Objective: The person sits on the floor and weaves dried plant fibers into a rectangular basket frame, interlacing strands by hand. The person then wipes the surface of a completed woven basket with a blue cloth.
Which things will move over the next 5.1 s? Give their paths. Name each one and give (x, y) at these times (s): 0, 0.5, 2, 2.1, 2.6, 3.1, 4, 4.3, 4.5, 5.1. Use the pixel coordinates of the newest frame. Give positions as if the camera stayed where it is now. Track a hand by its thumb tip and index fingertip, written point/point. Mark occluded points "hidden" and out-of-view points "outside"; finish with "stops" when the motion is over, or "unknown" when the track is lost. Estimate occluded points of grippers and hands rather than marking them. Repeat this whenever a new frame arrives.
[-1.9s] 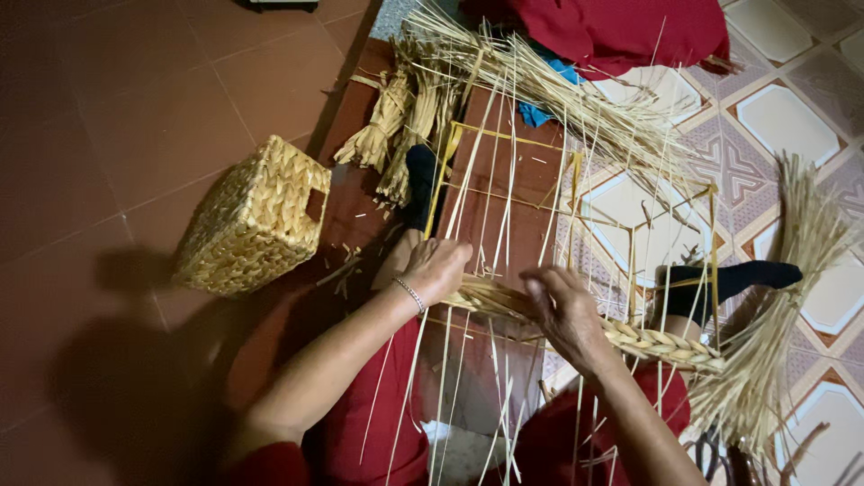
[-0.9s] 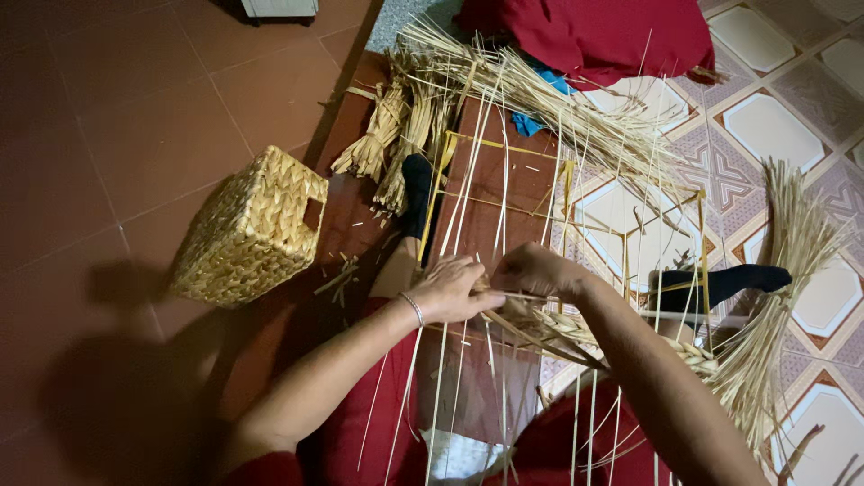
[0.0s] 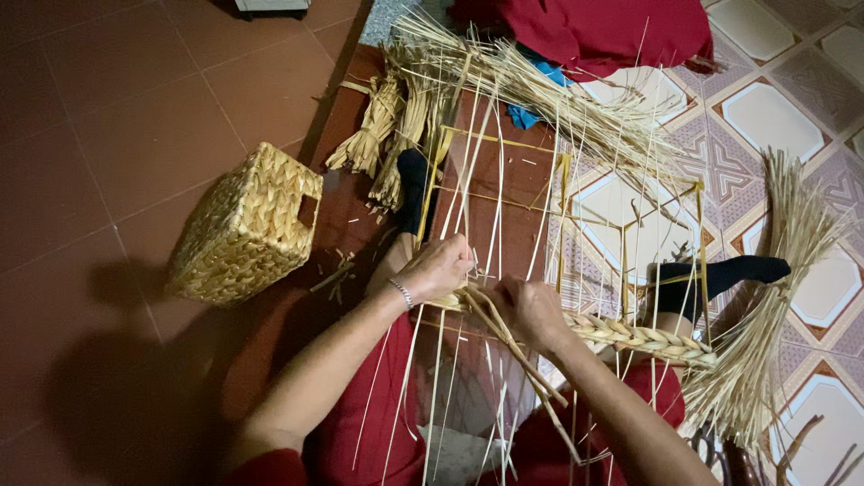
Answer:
wire basket frame with partly woven fibers: (562, 263) (558, 261) (546, 264) (545, 261) (532, 252) (519, 233) (533, 218) (556, 206) (571, 203) (555, 193)
left hand: (471, 263)/(465, 266) (418, 244)/(411, 227) (407, 260)/(422, 270) (408, 260)/(422, 269) (393, 238)/(405, 251) (373, 227)/(383, 242) (415, 193)/(411, 190) (450, 196)/(446, 195) (481, 199)/(476, 202) (460, 203)/(464, 214)
right hand: (489, 291)/(500, 301) (578, 315)/(576, 318) (701, 340)/(676, 334) (700, 340)/(678, 334) (679, 334)/(659, 327) (677, 328)/(649, 327) outside outside (735, 472)/(760, 476) (726, 368)/(786, 387)

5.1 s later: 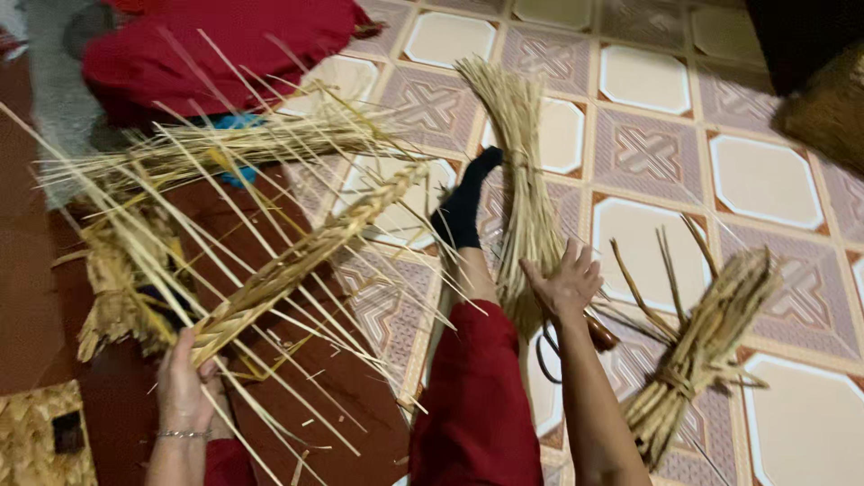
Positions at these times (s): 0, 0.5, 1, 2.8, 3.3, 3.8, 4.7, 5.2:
wire basket frame with partly woven fibers: (277, 250) (294, 256) (276, 257) (327, 114) stops
blue cloth: (236, 146) (236, 146) (236, 146) (236, 146) (237, 171) (219, 158) (139, 171) (134, 325)
tied bundle of thin pale straw: (527, 189) (530, 175) (524, 162) (475, 73) (457, 69) (435, 65) stops
long loose bundle of pale straw strips: (229, 146) (229, 146) (229, 146) (229, 146) (229, 146) (215, 161) (179, 180) (179, 180)
left hand: (185, 333)/(205, 334) (196, 347)/(218, 343) (224, 349)/(236, 358) (282, 207)/(279, 203) (275, 210)/(257, 202) (211, 174)/(211, 162) (15, 87)/(1, 76) outside/(3, 205)
right hand: (531, 265)/(577, 245) (551, 263)/(574, 264) (525, 220)/(533, 217) (490, 133)/(505, 112) unknown

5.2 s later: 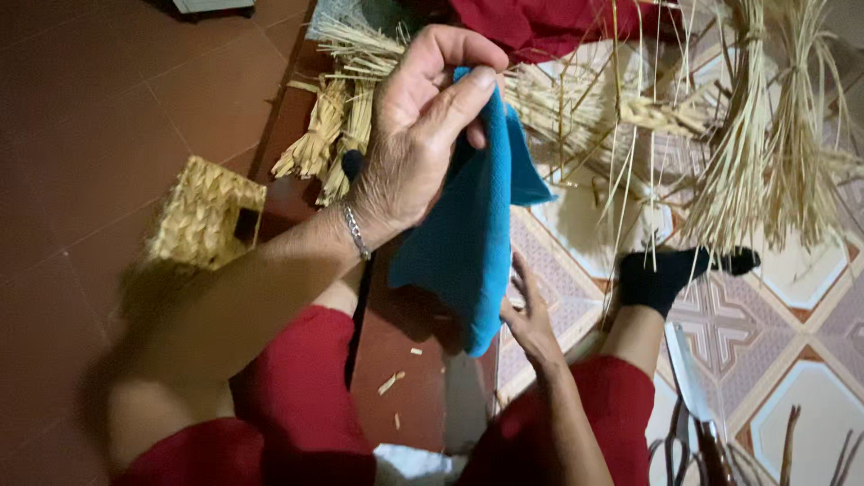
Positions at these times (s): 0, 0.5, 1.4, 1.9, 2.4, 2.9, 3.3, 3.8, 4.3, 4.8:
blue cloth: (470, 223) (474, 244) (489, 316) (493, 318) (488, 314) (457, 298) (475, 246) (459, 237) (478, 255) (493, 242)
left hand: (486, 72)/(494, 70) (364, 172)/(357, 148) (424, 306)/(423, 304) (449, 283)/(436, 287) (420, 275)/(422, 271) (339, 218)/(341, 210) (324, 179)/(329, 168) (288, 138)/(292, 130) (293, 144)/(299, 128) (297, 150)/(303, 130)
right hand: (498, 295)/(514, 261) (600, 266)/(598, 259) (543, 317)/(545, 301) (552, 339)/(555, 312) (567, 298)/(576, 279) (615, 280)/(610, 272) (652, 249)/(649, 236) (696, 252)/(680, 222) (695, 295)/(697, 257) (746, 278)/(749, 260)

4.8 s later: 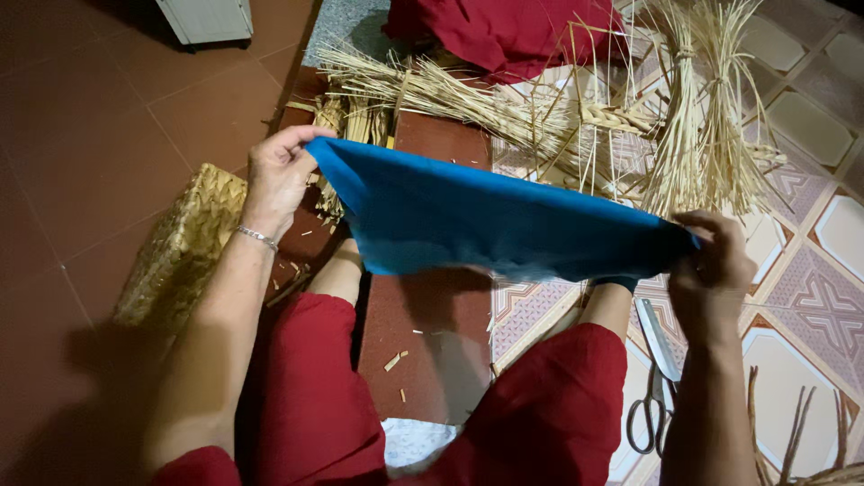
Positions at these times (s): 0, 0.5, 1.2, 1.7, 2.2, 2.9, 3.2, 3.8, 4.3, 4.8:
blue cloth: (493, 219) (506, 232) (475, 276) (465, 286) (467, 289) (474, 274) (469, 281) (461, 302) (417, 297) (415, 308)
left hand: (328, 146)/(333, 131) (346, 135)/(351, 123) (368, 266)/(370, 261) (387, 276)/(364, 267) (385, 287)/(372, 281) (376, 266)/(388, 247) (363, 266)/(371, 251) (380, 270)/(380, 272) (380, 270)/(382, 276) (406, 310)/(404, 291)
right hand: (687, 242)/(687, 224) (719, 241)/(724, 225) (589, 302)/(586, 291) (536, 309)/(560, 314) (544, 298)/(558, 297) (573, 284)/(597, 273) (559, 308)/(561, 280) (552, 295)/(559, 302) (430, 303)/(436, 289) (489, 346)/(477, 347)

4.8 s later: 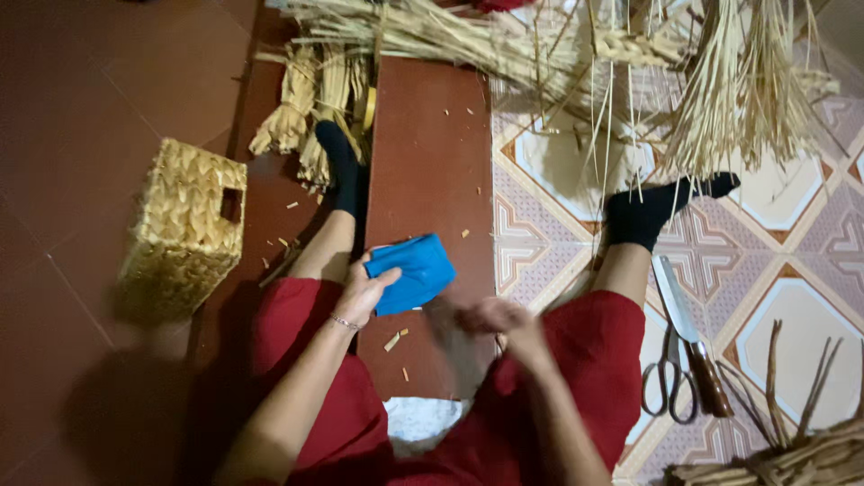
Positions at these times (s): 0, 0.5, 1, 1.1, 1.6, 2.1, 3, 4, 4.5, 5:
blue cloth: (412, 273) (479, 291) (403, 290) (413, 359) (332, 201) (430, 213) (416, 264) (486, 313) (566, 321) (639, 266)
finished woven basket: (182, 229) (182, 229) (182, 229) (182, 229) (182, 229) (182, 229) (182, 229) (49, 151) (425, 177) (522, 210)
left hand: (402, 276)/(399, 256) (447, 271)/(455, 256) (385, 293)/(400, 276) (393, 336)/(412, 320) (328, 218)/(330, 195) (401, 210)/(399, 190) (268, 196)/(279, 200) outside/(32, 93) (378, 78)/(388, 116) (512, 152)/(503, 123)
right hand: (492, 310)/(480, 310) (606, 311)/(598, 305) (570, 305)/(562, 302) (546, 303)/(540, 302) (474, 300)/(485, 282) (404, 325)/(398, 319) (422, 252)/(408, 256) (487, 295)/(469, 290) (582, 322)/(579, 295) (618, 277)/(663, 241)

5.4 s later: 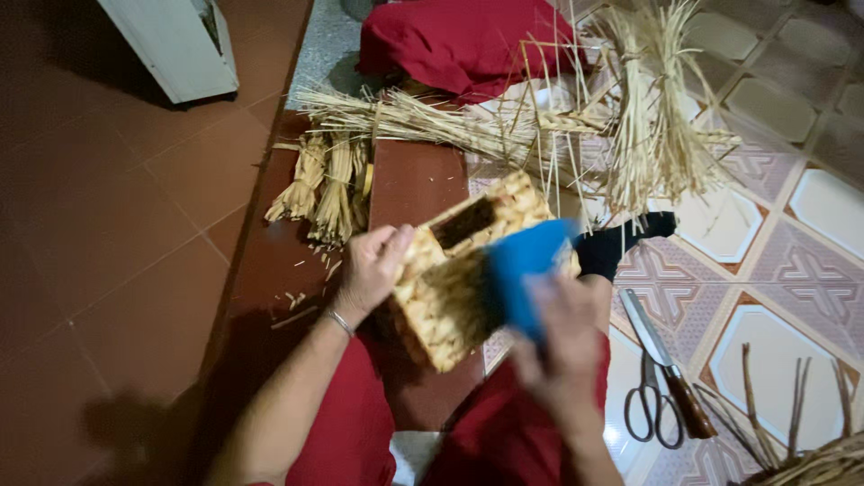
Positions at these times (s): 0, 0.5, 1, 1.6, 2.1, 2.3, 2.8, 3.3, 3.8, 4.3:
blue cloth: (529, 274) (595, 233) (478, 303) (430, 330) (602, 272) (602, 279) (607, 279) (601, 276) (602, 270) (432, 316)
finished woven basket: (473, 270) (486, 287) (495, 288) (499, 275) (488, 290) (484, 294) (486, 298) (486, 293) (489, 279) (503, 264)
left hand: (406, 230)/(397, 261) (422, 247)/(424, 260) (419, 244)/(409, 269) (405, 234)/(413, 265) (435, 250)/(423, 268) (478, 237)/(469, 222) (523, 221)/(516, 221) (533, 217)/(512, 216) (449, 216)/(453, 222) (422, 232)/(422, 257)
right hand: (503, 334)/(531, 287) (582, 242)/(597, 219) (500, 335)/(484, 303) (461, 359)/(434, 323) (598, 282)/(622, 252) (603, 290)/(627, 264) (604, 289)/(629, 264) (595, 287)/(622, 259) (590, 260)/(623, 224) (458, 336)/(427, 306)

